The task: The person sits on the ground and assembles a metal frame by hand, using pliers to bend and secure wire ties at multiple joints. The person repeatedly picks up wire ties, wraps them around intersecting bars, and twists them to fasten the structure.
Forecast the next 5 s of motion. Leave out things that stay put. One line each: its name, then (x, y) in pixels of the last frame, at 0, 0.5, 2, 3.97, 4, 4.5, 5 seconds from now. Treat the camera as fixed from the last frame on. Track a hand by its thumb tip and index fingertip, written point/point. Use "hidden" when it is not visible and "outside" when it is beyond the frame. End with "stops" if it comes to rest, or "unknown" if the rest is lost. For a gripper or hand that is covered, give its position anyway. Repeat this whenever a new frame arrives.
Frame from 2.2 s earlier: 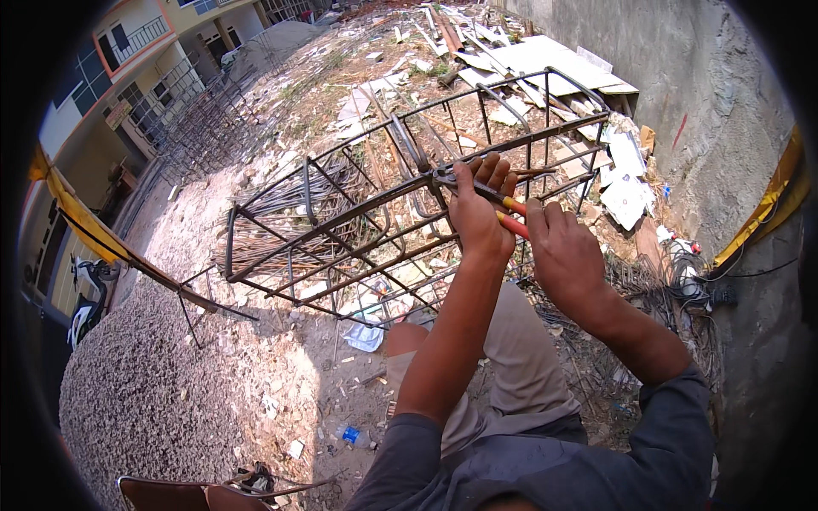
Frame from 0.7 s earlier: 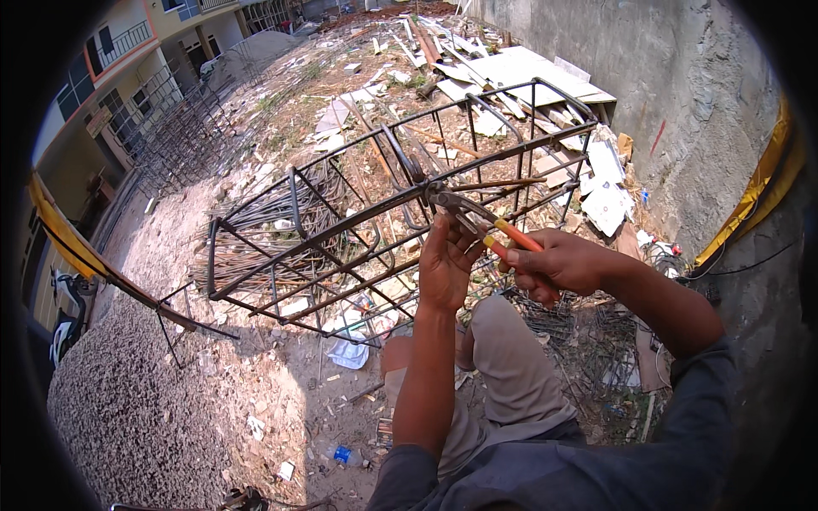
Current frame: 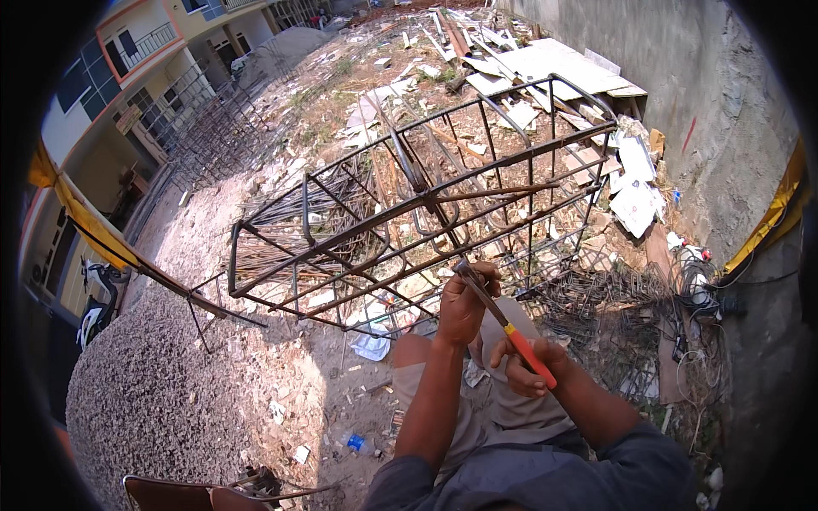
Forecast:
orange-handled pliers: (507, 327) (516, 345) (539, 352) (481, 397) (482, 398) (495, 394) (495, 394)
thin wire tie: (461, 267) (505, 283) (530, 295) (476, 279) (478, 276) (530, 252) (553, 246)
left hand: (474, 277)/(488, 270) (512, 305)/(516, 300) (534, 317)/(538, 310) (477, 280)/(477, 284) (475, 278)/(476, 282) (531, 263)/(527, 258) (503, 191)/(500, 179)
right hand: (539, 337)/(493, 364) (525, 361)/(490, 363) (540, 389)/(510, 366) (489, 406)/(490, 388) (486, 406)/(487, 386) (538, 247)/(534, 241) (559, 248)/(554, 251)

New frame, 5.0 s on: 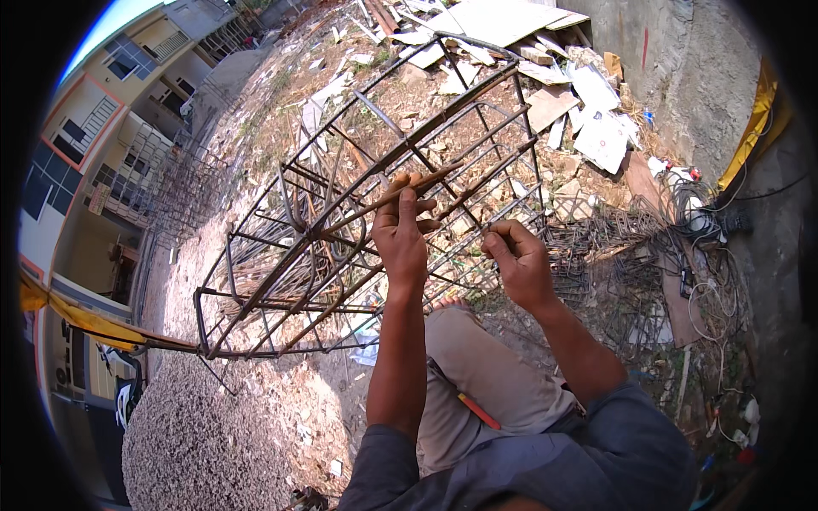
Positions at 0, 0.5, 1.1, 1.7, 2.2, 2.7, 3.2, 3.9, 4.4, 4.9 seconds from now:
short rusty rebar piece: (391, 197) (394, 197) (394, 167) (397, 160) (396, 157) (397, 154) (396, 154) (374, 154) (382, 154) (399, 153)
thin wire tie: (483, 233) (450, 179) (436, 150) (440, 145) (426, 149) (421, 152) hidden hidden (517, 282) (459, 191)
left hand: (406, 191)/(405, 176) (400, 221)/(386, 207) (410, 173)/(384, 158) (405, 164)/(386, 149) (404, 164)/(385, 151) (404, 162)/(385, 153) (406, 157)/(381, 142) (378, 162)/(357, 146) (386, 162)/(368, 144) (405, 160)/(385, 146)
right hand: (490, 234)/(487, 237) (457, 178)/(451, 185) (440, 149)/(445, 159) (446, 146)/(441, 150) (429, 154)/(428, 151) (422, 150)/(430, 134) (562, 256)/(565, 248) (511, 328)/(509, 323) (517, 287)/(516, 284) (470, 200)/(468, 191)

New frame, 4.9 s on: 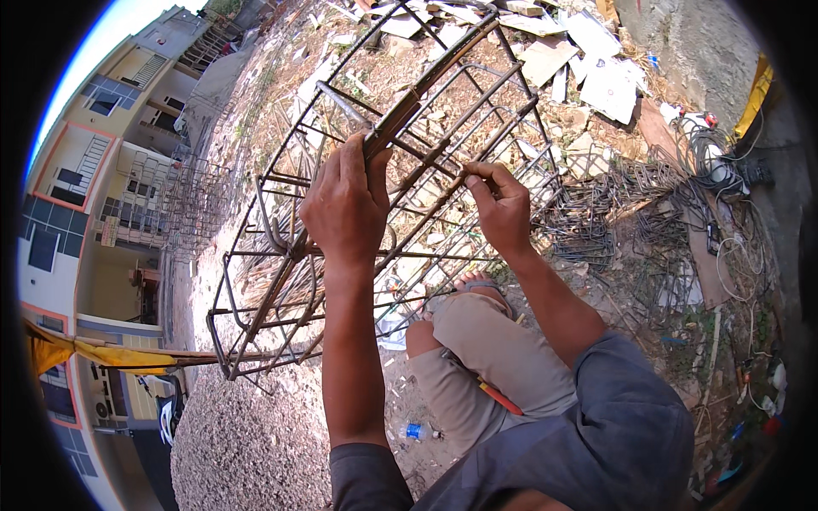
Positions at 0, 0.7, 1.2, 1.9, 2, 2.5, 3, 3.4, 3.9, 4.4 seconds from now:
thin wire tie: (458, 170) (405, 135) (405, 133) (406, 126) (413, 124) (543, 131) (391, 101) (379, 114) (372, 106) (375, 104)
right hand: (471, 179)/(468, 168) (417, 141)/(412, 136) (411, 129)/(411, 95) (412, 135)/(420, 121) (416, 131)/(419, 121) (558, 138)/(549, 127) (414, 96)/(413, 96) (407, 96)/(389, 102) (395, 98)/(383, 91) (391, 97)/(385, 89)

